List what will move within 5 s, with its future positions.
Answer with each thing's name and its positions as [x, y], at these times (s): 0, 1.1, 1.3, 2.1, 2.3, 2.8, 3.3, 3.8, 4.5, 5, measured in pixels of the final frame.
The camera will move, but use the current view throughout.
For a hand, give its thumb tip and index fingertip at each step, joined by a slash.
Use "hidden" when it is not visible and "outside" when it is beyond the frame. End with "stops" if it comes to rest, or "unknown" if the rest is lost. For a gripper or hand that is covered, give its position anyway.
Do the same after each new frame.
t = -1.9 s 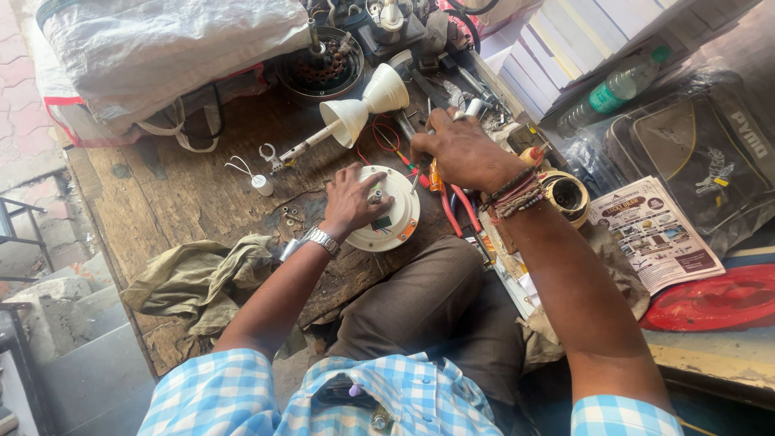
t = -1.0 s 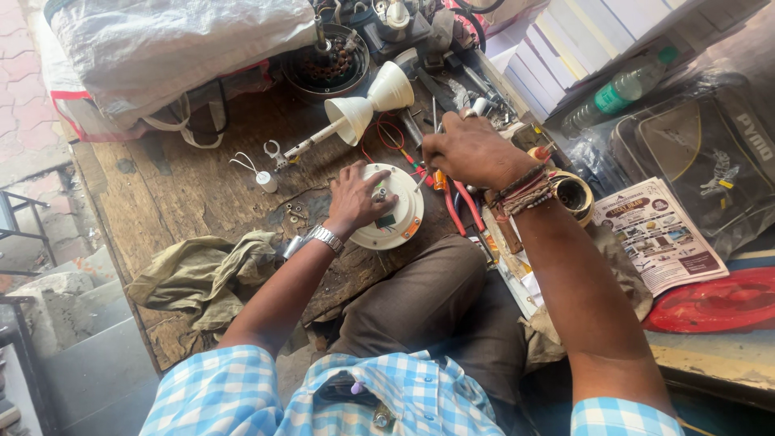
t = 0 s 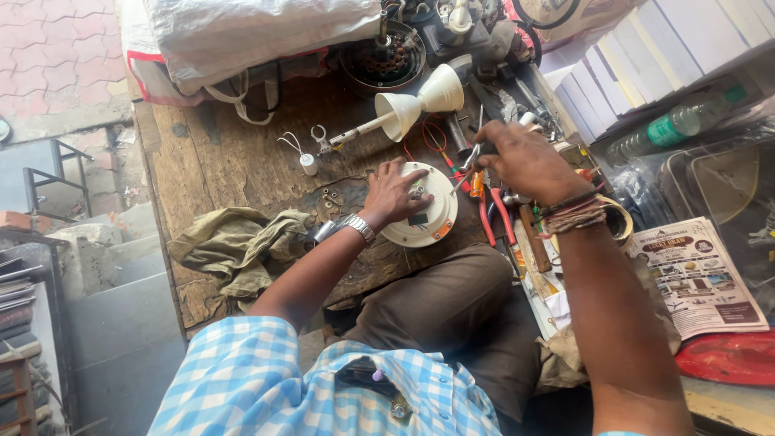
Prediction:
right hand: [472, 159]/[481, 137] [469, 151]/[496, 150] [466, 170]/[466, 156] [453, 145]/[449, 154] [493, 119]/[491, 117] [470, 138]/[495, 143] [470, 150]/[485, 147] [458, 145]/[488, 149] [469, 168]/[471, 153] [465, 163]/[456, 135]

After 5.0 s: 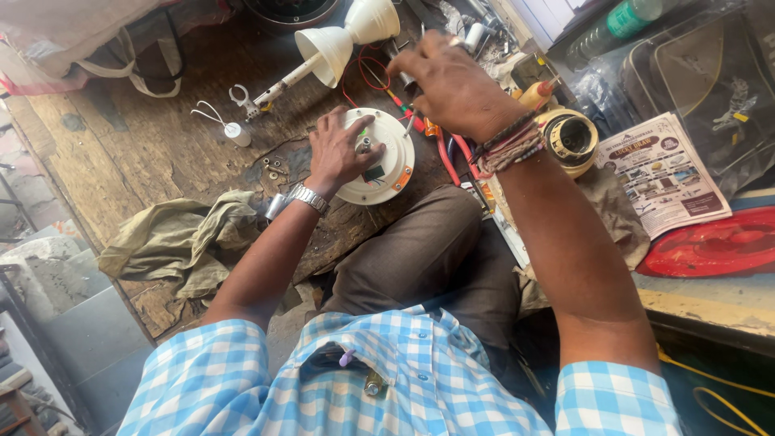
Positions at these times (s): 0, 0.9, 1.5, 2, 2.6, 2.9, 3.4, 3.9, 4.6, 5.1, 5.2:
black-handled screwdriver: [414, 104] [426, 93] [450, 129] [446, 114] [445, 117] [445, 117] [445, 116] [424, 104] [405, 91] [432, 107] [425, 106]
left hand: [381, 152]/[371, 120] [381, 149]/[366, 117] [386, 155]/[355, 102] [385, 153]/[357, 108] [384, 154]/[357, 110] [384, 154]/[357, 110] [385, 154]/[357, 109] [385, 154]/[358, 109] [380, 156]/[366, 122] stops
right hand: [412, 99]/[396, 68] [437, 88]/[433, 51] [450, 124]/[466, 87] [445, 111]/[472, 71] [438, 111]/[463, 76] [433, 113]/[459, 76] [432, 112]/[458, 75] [403, 101]/[424, 62] [391, 81]/[394, 94] [423, 86]/[459, 84] [416, 90]/[442, 80]

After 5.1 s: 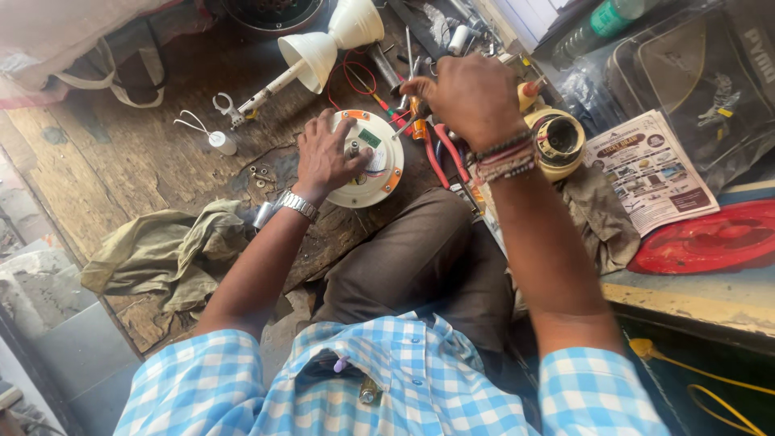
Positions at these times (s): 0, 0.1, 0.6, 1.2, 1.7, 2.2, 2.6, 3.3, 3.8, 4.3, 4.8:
black-handled screwdriver: [419, 110] [411, 109] [410, 102] [409, 99] [414, 99] [414, 111] [418, 109] [416, 100] [434, 94] [439, 125] [436, 133]
left hand: [370, 155]/[355, 122] [371, 155]/[356, 122] [373, 153]/[356, 120] [374, 154]/[356, 119] [374, 153]/[355, 120] [372, 154]/[355, 121] [372, 153]/[355, 121] [370, 154]/[352, 122] [368, 173]/[333, 115] [380, 178]/[351, 115] [385, 173]/[348, 115]
right hand: [409, 90]/[445, 86] [402, 94]/[427, 83] [401, 83]/[431, 70] [393, 100]/[390, 75] [402, 103]/[409, 72] [408, 96]/[434, 77] [416, 86]/[447, 74] [396, 107]/[413, 71] [434, 100]/[433, 61] [443, 131]/[455, 87] [429, 132]/[450, 92]

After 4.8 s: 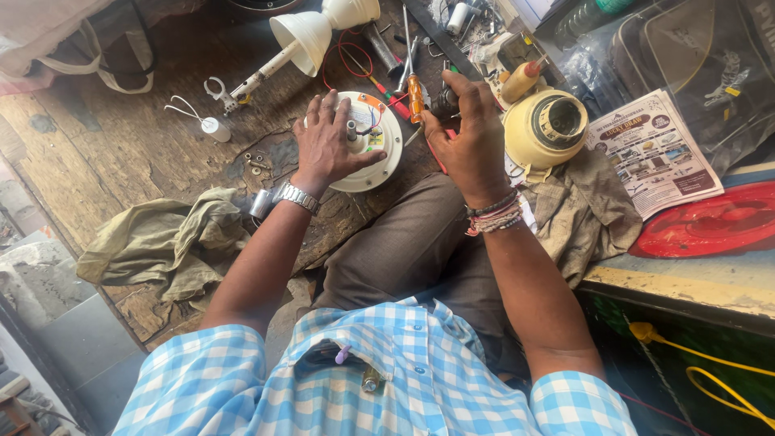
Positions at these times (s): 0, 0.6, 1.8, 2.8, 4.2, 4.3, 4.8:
black-handled screwdriver: [435, 116] [432, 108] [411, 109] [413, 112] [437, 122] [430, 120] [413, 116]
left hand: [384, 158]/[344, 100] [387, 157]/[342, 102] [373, 129]/[343, 102] [362, 132]/[347, 109] [369, 130]/[350, 111] stops
right hand: [427, 115]/[448, 73] [419, 108]/[444, 78] [418, 73]/[408, 79] [433, 69]/[425, 70] [421, 110]/[426, 102] [414, 106]/[419, 98] [427, 87]/[411, 83]

